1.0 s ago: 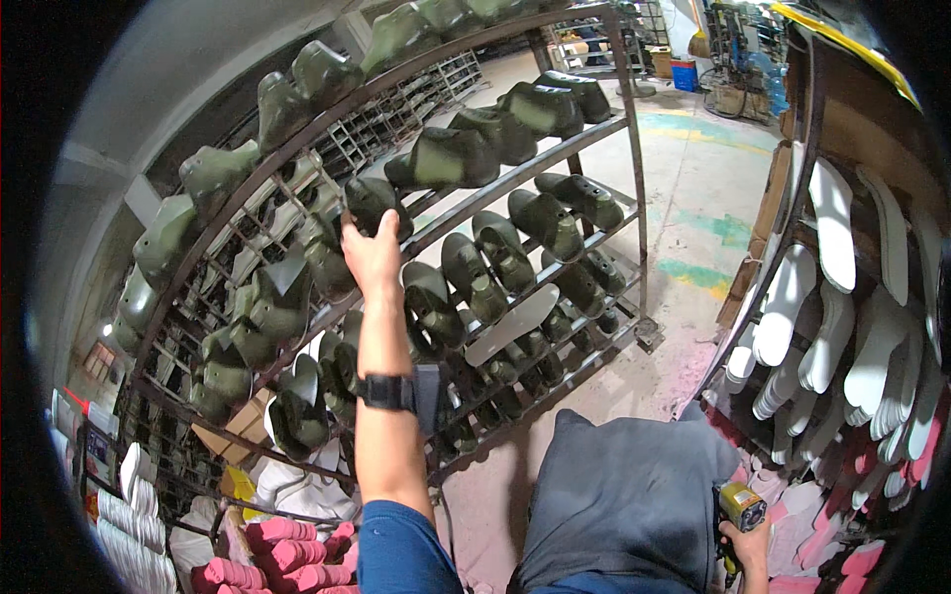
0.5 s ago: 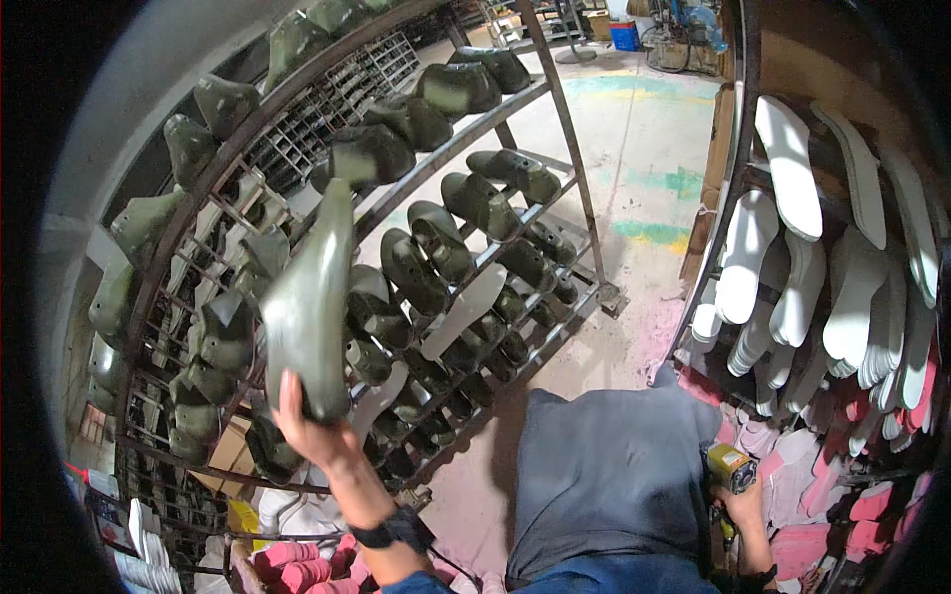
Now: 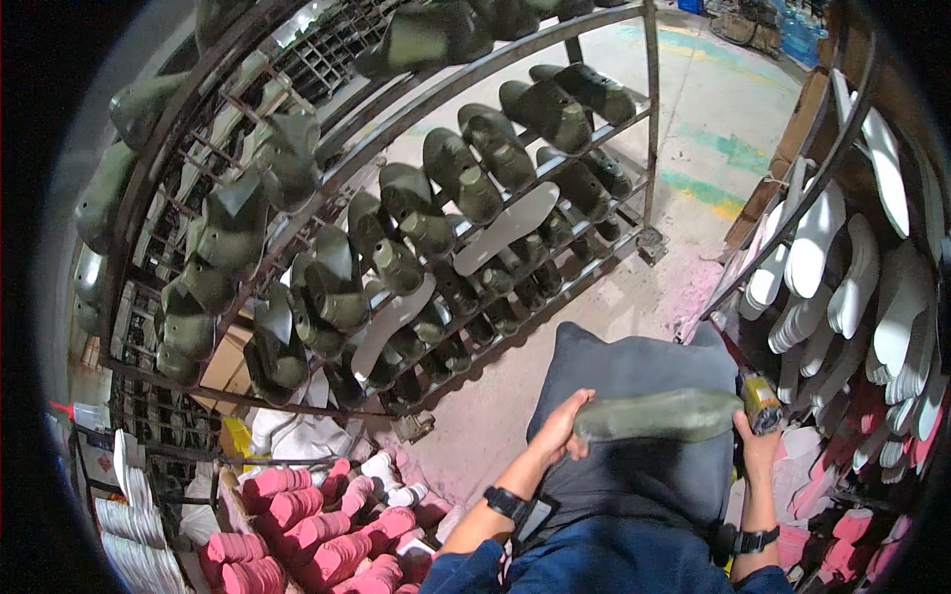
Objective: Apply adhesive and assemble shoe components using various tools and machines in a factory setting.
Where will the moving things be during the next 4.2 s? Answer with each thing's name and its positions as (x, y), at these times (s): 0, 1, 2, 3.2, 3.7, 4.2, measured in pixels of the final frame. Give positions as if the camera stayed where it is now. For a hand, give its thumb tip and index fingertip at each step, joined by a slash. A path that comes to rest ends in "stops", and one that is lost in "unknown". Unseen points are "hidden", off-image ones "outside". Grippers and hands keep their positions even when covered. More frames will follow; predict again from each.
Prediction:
green shoe last: (657, 416) (645, 403) (664, 386) (670, 387) (658, 388) (335, 106)
white insole: (389, 324) (376, 330) (745, 409) (721, 393) (656, 372) hidden
yellow pneumatic staple gun: (761, 404) (746, 389) (742, 407) (702, 462) (754, 450) (749, 455)
left hand: (580, 395)/(594, 398) (365, 365)/(346, 350) (588, 424)/(607, 383) (603, 428)/(621, 384) (625, 450)/(631, 418) (300, 125)/(375, 98)
right hand: (738, 416)/(757, 406) (722, 402)/(740, 393) (724, 418)/(734, 410) (694, 483)/(707, 443) (734, 469)/(752, 453) (729, 477)/(748, 456)

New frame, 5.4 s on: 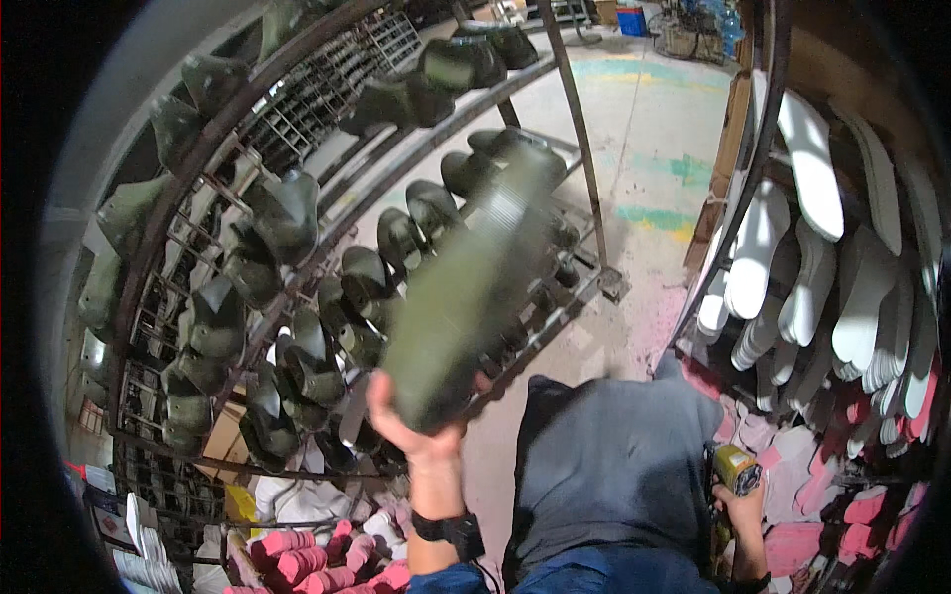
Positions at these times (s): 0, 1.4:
green shoe last: (468, 290) (605, 454)
yellow pneumatic staple gun: (736, 469) (704, 416)
left hand: (379, 379)/(414, 336) (493, 407)/(480, 376)
right hand: (716, 490)/(727, 470) (679, 431)/(700, 414)

